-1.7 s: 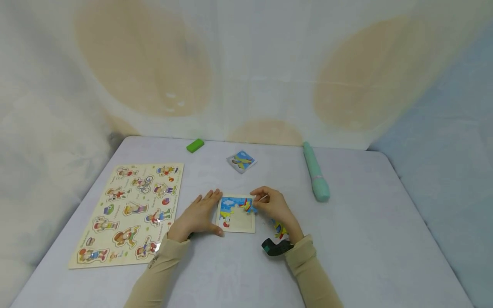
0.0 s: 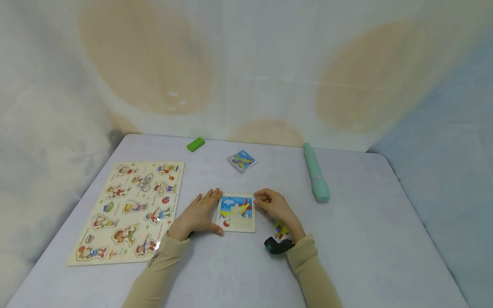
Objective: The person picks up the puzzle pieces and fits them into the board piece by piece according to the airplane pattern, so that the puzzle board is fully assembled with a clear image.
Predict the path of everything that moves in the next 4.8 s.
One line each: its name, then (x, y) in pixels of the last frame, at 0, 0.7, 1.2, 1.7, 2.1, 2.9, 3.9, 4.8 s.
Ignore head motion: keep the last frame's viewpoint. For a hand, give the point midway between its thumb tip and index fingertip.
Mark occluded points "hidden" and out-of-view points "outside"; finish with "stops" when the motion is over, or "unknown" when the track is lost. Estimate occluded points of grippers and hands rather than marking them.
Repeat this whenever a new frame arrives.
yellow and blue fuselage puzzle piece: hidden (277, 220) (278, 220) (282, 216) (279, 209) (269, 198) (237, 212) (236, 212)
right hand: (256, 199) (278, 212) (278, 222) (282, 222) (282, 214) (273, 202) (241, 210) (237, 210)

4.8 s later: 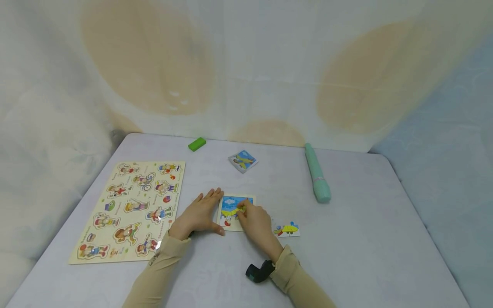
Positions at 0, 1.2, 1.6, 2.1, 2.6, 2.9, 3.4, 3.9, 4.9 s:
yellow, red and white puzzle piece: (280, 231) (280, 231) (283, 231) (283, 229) (275, 219) (272, 213) (252, 209) (239, 218) (237, 222)
right hand: (238, 210) (288, 218) (288, 227) (284, 228) (277, 220) (275, 211) (257, 206) (243, 216) (239, 220)

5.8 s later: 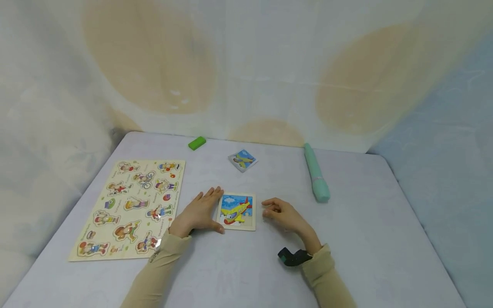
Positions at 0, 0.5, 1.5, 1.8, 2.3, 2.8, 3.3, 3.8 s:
yellow wingtip corner puzzle piece: (289, 225) (289, 225) (288, 222) (283, 221) (263, 212) (248, 217) stops
right hand: (264, 208) (292, 217) (290, 219) (285, 219) (265, 210) (251, 215) stops

